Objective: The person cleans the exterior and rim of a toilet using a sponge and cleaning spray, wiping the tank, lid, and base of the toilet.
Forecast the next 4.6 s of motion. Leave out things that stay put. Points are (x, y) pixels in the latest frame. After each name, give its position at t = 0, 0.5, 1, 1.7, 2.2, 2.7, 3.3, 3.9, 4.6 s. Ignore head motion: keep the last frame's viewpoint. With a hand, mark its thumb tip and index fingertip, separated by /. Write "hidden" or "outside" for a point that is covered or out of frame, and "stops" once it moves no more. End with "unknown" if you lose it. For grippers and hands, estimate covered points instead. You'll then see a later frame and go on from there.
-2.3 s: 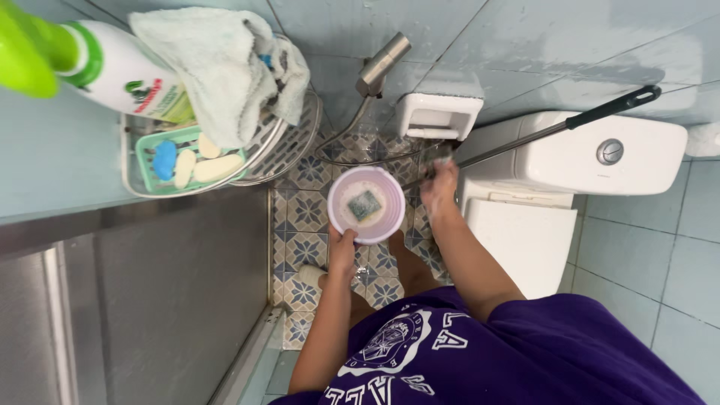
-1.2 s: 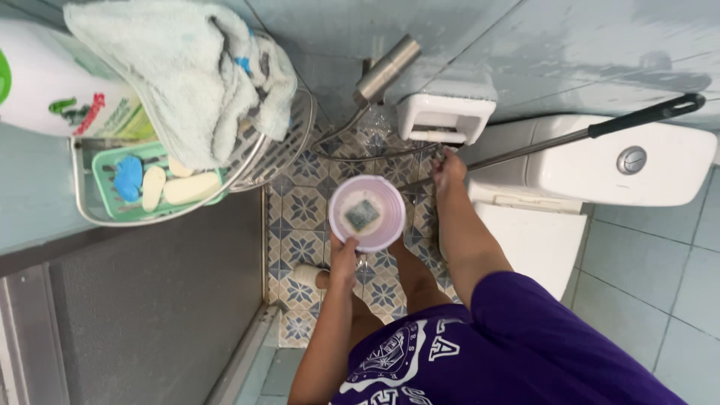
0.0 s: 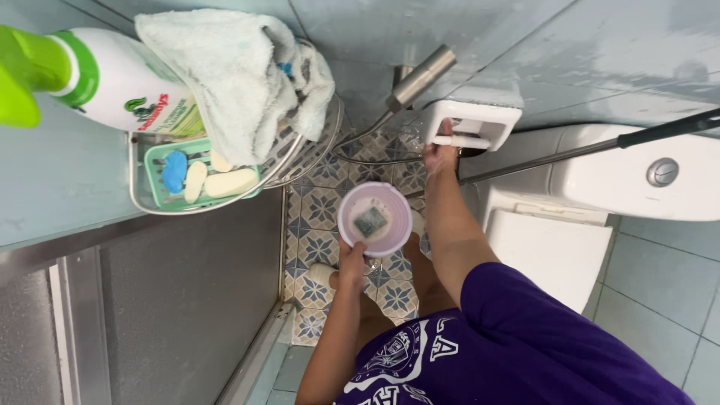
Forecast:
lilac plastic dipper with sponge: (375, 218) (374, 216) (371, 218) (380, 217) (377, 219) (374, 221) (403, 209) (402, 211) (390, 215)
dark green scouring pad: (478, 152) (467, 141) hidden hidden hidden hidden (395, 212) hidden hidden
left hand: (363, 245)/(349, 223) (360, 243)/(346, 221) (356, 245)/(343, 224) (367, 246)/(353, 223) (365, 248)/(348, 226) (360, 251)/(344, 227) (387, 237)/(376, 206) (386, 240)/(369, 205) (378, 242)/(360, 217)
right hand: (449, 119)/(443, 118) (472, 148)/(469, 136) (412, 140)/(418, 138) (508, 125)/(494, 113) (455, 123)/(444, 110) (513, 123)/(508, 112) (403, 227)/(396, 215) (438, 129)/(414, 114) (496, 131)/(488, 117)

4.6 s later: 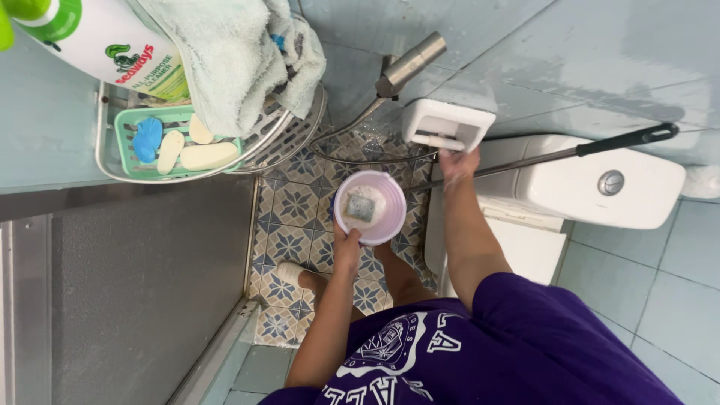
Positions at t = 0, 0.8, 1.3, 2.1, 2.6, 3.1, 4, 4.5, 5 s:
lilac plastic dipper with sponge: (370, 207) (361, 208) (363, 207) (361, 206) (368, 194) (369, 194) (368, 193) (346, 196) (366, 198)
dark green scouring pad: hidden (453, 128) (437, 121) (470, 126) (495, 129) (486, 136) (470, 107) stops
left hand: (357, 233)/(340, 207) (346, 232)/(331, 209) (349, 234)/(334, 209) (349, 233)/(331, 209) (355, 222)/(340, 198) (356, 223)/(341, 200) (353, 224)/(336, 201) (334, 228)/(313, 202) (352, 228)/(334, 202)
right hand: (475, 134)/(468, 120) (462, 119)/(463, 108) (447, 101)/(444, 95) (396, 142)/(398, 130) (488, 128)/(494, 126) (493, 125)/(485, 114) (478, 101)/(478, 99) (485, 102)/(473, 99) (477, 102)/(488, 109)

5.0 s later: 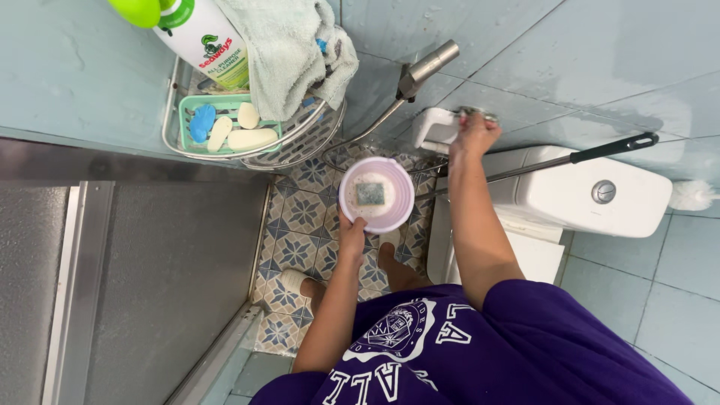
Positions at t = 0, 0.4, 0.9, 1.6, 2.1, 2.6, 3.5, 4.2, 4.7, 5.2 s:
lilac plastic dipper with sponge: (377, 195) (372, 196) (408, 188) (387, 196) (395, 190) (384, 194) (374, 197) (405, 195) (376, 197) (365, 203)
dark green scouring pad: (475, 116) (498, 127) (466, 116) (415, 98) (551, 117) (494, 139) (429, 175) (491, 141) (516, 120) (503, 128)
left hand: (363, 222)/(347, 198) (356, 223)/(344, 200) (390, 207)/(377, 177) (368, 221)/(357, 199) (377, 213)/(368, 192) (368, 220)/(358, 200) (359, 222)/(349, 202) (385, 218)/(374, 197) (362, 223)/(353, 204) (352, 228)/(343, 212)
right hand: (479, 113)/(489, 119) (510, 119)/(510, 121) (384, 205)/(382, 199) (424, 119)/(413, 113) (555, 131)/(554, 125) (491, 136)/(495, 132) (435, 178)/(433, 171) (510, 142)/(502, 137) (502, 128)/(517, 117) (404, 137)/(407, 135)

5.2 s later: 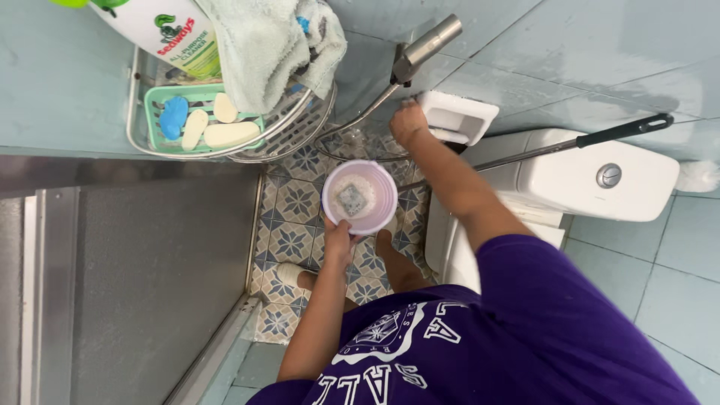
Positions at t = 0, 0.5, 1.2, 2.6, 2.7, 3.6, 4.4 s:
lilac plastic dipper with sponge: (360, 197) (377, 184) (396, 181) (371, 187) (380, 182) (410, 172) (410, 187)
dark green scouring pad: (504, 116) (492, 123) (463, 150) (436, 102) (494, 111) (502, 112) (521, 120)
left hand: (347, 224)/(337, 207) (363, 213)/(350, 192) (379, 210)/(369, 189) (359, 218)/(347, 197) (366, 213)/(355, 191) (391, 201)/(381, 176) (390, 214)/(377, 188)
right hand: (398, 126)/(401, 124) (491, 133)/(492, 123) (478, 141)/(474, 140) (445, 119)/(444, 109) (501, 122)/(495, 111) (556, 114)/(546, 105) (525, 131)/(524, 120)

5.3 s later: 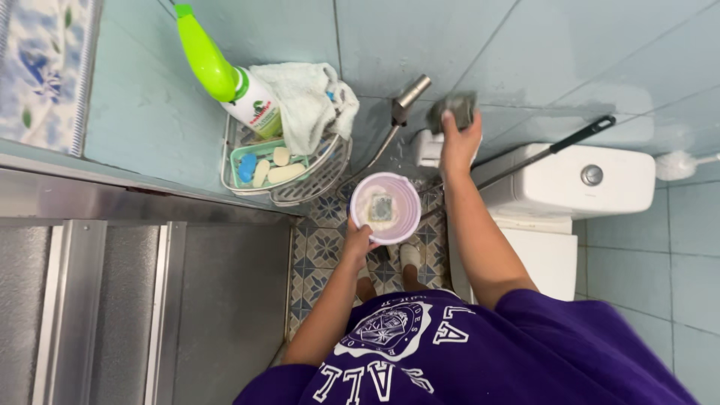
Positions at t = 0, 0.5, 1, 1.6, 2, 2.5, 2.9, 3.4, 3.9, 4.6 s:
lilac plastic dipper with sponge: (385, 208) (377, 211) (381, 205) (362, 225) (369, 219) (398, 206) (443, 215) (482, 218) (493, 225) (490, 232)
dark green scouring pad: (451, 111) (412, 116) (364, 216) (416, 131) (401, 129) (402, 196) (434, 217) (535, 174) (621, 155) (606, 168)
left hand: (369, 229)/(359, 209) (360, 231)/(352, 212) (363, 227)/(354, 209) (344, 245)/(336, 226) (352, 238)/(345, 217) (380, 222)/(374, 202) (420, 226)/(418, 204) (465, 235)/(456, 214) (478, 242)/(468, 224) (477, 248)/(466, 232)
right hand: (448, 118)/(456, 112) (415, 118)/(419, 112) (370, 227)/(369, 212) (429, 118)/(423, 118) (418, 124)/(407, 124) (410, 202)/(408, 197) (441, 226)/(441, 225) (511, 194)/(529, 171) (600, 160)/(621, 148) (588, 178)/(601, 161)

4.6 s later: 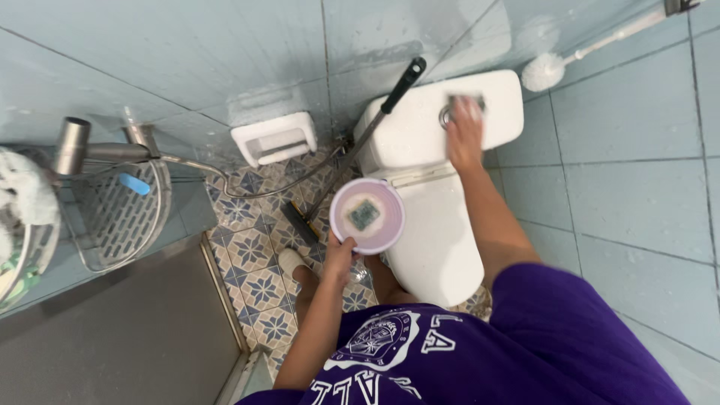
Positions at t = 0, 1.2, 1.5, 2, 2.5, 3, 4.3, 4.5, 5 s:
lilac plastic dipper with sponge: (367, 216) (414, 244) (409, 241) (409, 238) (403, 233) (403, 230) (354, 251) (328, 250) (340, 233)
dark green scouring pad: (466, 107) (444, 156) (439, 167) (470, 96) (396, 124) (513, 104) (307, 137) (232, 162) (400, 125)
long-handled floor brush: (360, 142) (360, 142) (360, 142) (360, 142) (360, 142) (360, 142) (303, 158) (233, 162) (244, 166)
left hand: (353, 240)/(343, 222) (399, 260)/(386, 230) (397, 263)/(383, 237) (402, 264)/(382, 241) (396, 258)/(377, 239) (395, 254)/(376, 235) (349, 277)/(332, 259) (329, 274)/(310, 255) (337, 259)/(322, 244)
right hand: (450, 124)/(458, 100) (398, 256)/(390, 242) (454, 145)/(452, 155) (453, 113)/(455, 86) (384, 153)/(381, 127) (485, 120)/(504, 95) (304, 142)/(304, 127) (229, 160)/(229, 137) (396, 134)/(392, 109)

